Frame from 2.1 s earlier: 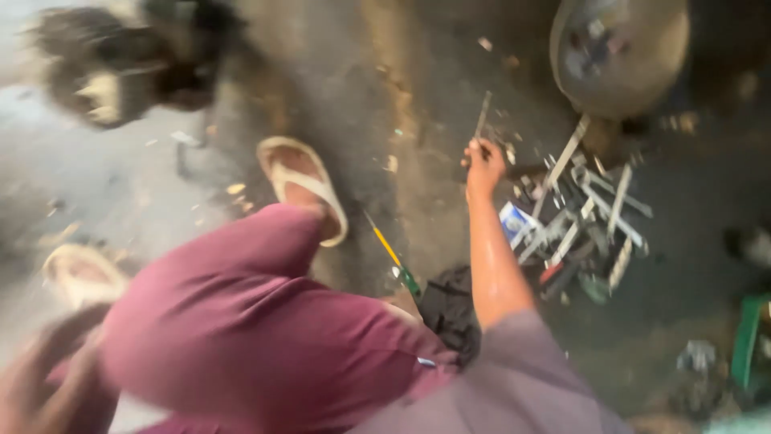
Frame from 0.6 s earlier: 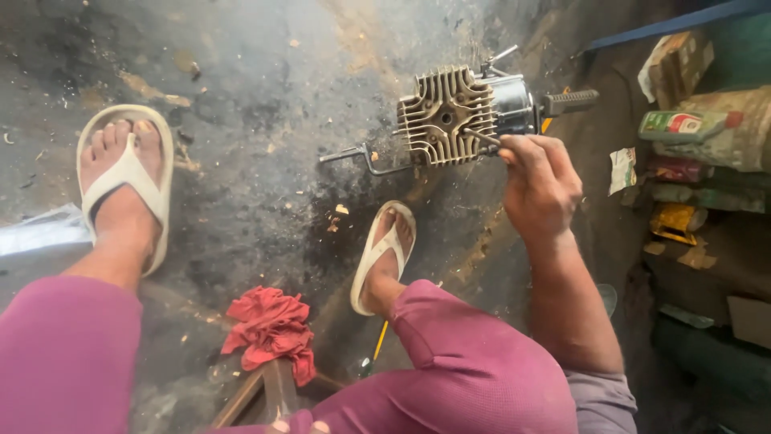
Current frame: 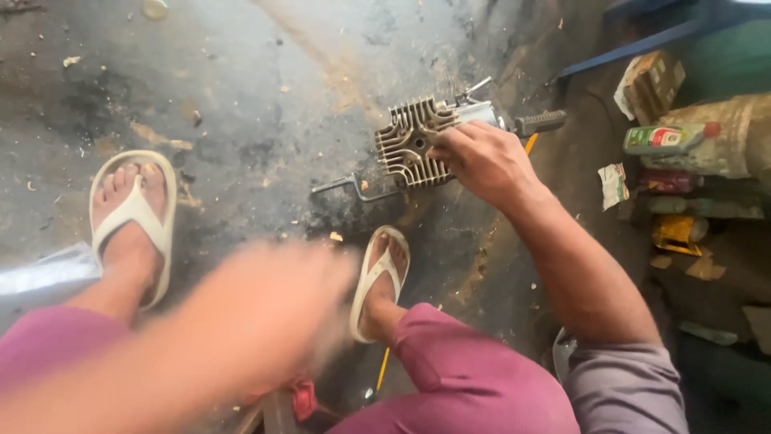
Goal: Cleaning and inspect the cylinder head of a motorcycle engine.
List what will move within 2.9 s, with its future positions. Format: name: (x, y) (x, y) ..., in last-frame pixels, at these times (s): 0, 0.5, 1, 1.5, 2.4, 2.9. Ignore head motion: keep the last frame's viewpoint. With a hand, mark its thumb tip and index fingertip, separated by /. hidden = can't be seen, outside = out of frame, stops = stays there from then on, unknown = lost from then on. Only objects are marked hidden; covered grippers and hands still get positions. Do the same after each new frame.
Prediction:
left hand: (335, 324)/(332, 277) (439, 189)/(427, 112) (434, 186)/(428, 113) (436, 185)/(427, 109) (435, 187)/(423, 104) (434, 187)/(420, 103)
right hand: (436, 154)/(439, 141) (450, 158)/(448, 143) (446, 163)/(444, 152) (446, 152)/(450, 149) (448, 152)/(455, 152) (448, 152)/(455, 154)

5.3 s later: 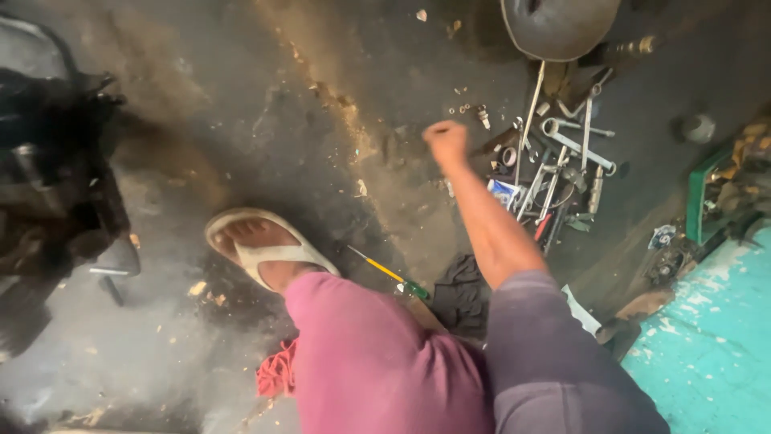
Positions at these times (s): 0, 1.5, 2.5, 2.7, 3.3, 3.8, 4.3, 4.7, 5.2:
small metal nut: hidden hidden (139, 332) (93, 372) outside outside outside outside hidden
left hand: (124, 328)/(112, 305) outside outside outside/(9, 411) (25, 433)/(35, 399) outside outside outside outside
right hand: (419, 137)/(422, 135) (251, 290)/(242, 273) (153, 333)/(134, 320) (115, 374)/(74, 363) outside outside outside outside outside

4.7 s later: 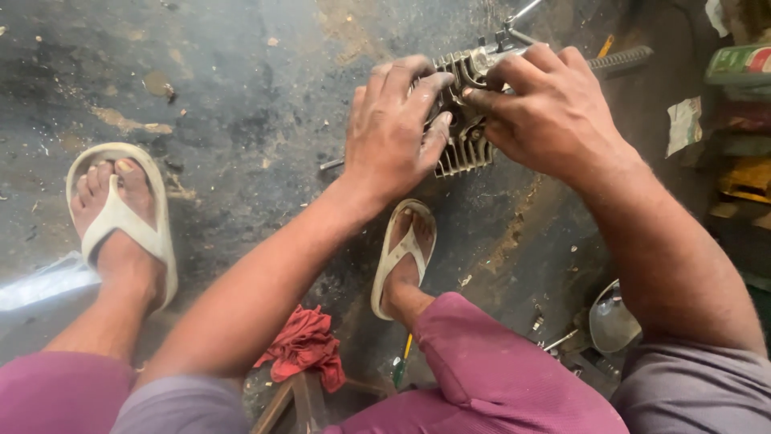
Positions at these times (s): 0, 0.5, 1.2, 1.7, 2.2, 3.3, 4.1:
left hand: (443, 119)/(442, 77) (449, 119)/(457, 88) (452, 112)/(454, 78) (451, 115)/(454, 78) (452, 111)/(455, 81) (465, 115)/(452, 104) (452, 109)/(455, 75)
right hand: (490, 122)/(467, 93) (491, 122)/(470, 96) (480, 113)/(471, 83) (487, 113)/(478, 82) (493, 102)/(479, 85) (569, 121)/(549, 101) (548, 142)/(533, 130)

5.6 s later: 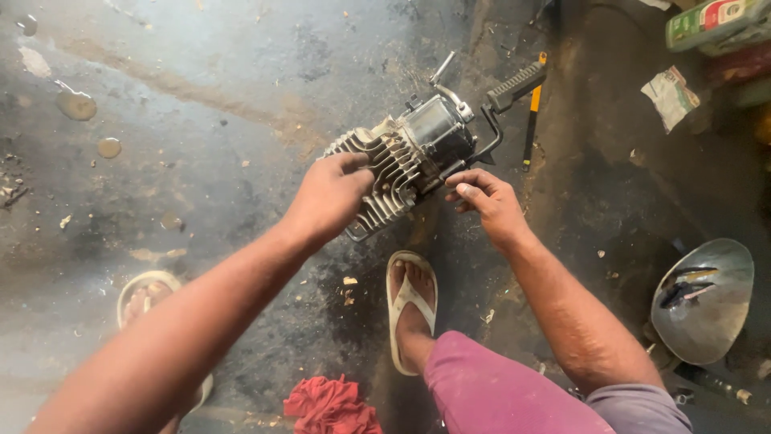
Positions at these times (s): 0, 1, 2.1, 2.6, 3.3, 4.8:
left hand: (365, 179)/(366, 159) (364, 181)/(368, 156) (365, 198)/(343, 137) (294, 172)/(288, 149) (356, 314)/(344, 297) (285, 204)/(282, 196)
right hand: (462, 189)/(452, 182) (455, 193)/(445, 187) (397, 174)/(383, 160) (443, 192)/(436, 181) (593, 325)/(601, 316) (439, 304)/(441, 293)

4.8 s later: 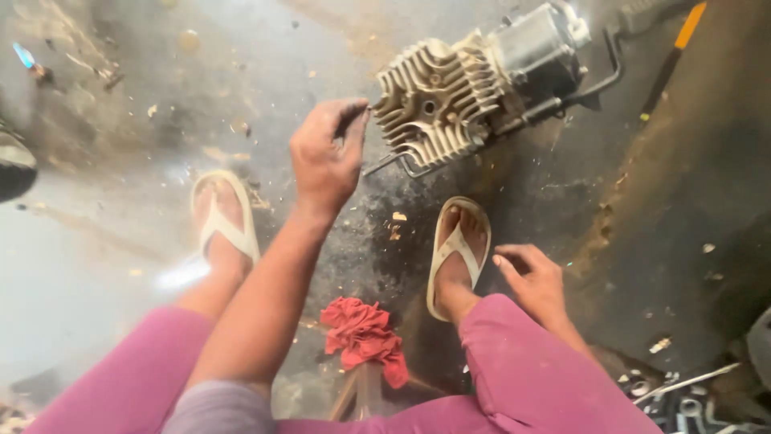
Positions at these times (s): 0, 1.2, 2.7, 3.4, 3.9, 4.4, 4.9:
left hand: (365, 115)/(364, 105) (425, 98)/(408, 89) (385, 123)/(384, 117) (385, 124)/(384, 118) (384, 127)/(381, 115) (380, 126)/(377, 108) (385, 123)/(382, 105)
right hand: (498, 258)/(502, 248) (519, 255)/(522, 243) (419, 110)/(422, 102) (422, 123)/(422, 110) (426, 136)/(426, 106) (443, 112)/(418, 94) (448, 107)/(419, 104)

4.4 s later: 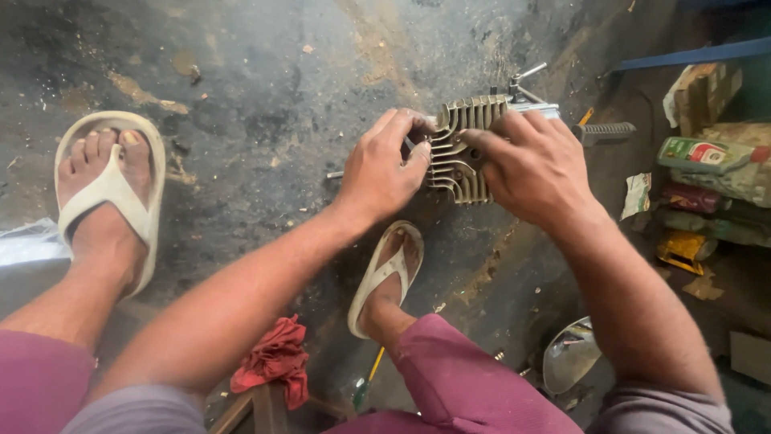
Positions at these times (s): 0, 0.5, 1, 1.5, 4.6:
left hand: (423, 145)/(424, 126) (427, 144)/(428, 125) (424, 144)/(424, 128) (424, 145)/(426, 129) (388, 121)/(389, 115)
right hand: (489, 156)/(469, 130) (493, 154)/(463, 138) (483, 148)/(464, 133) (504, 153)/(467, 140) (487, 332)/(490, 333)

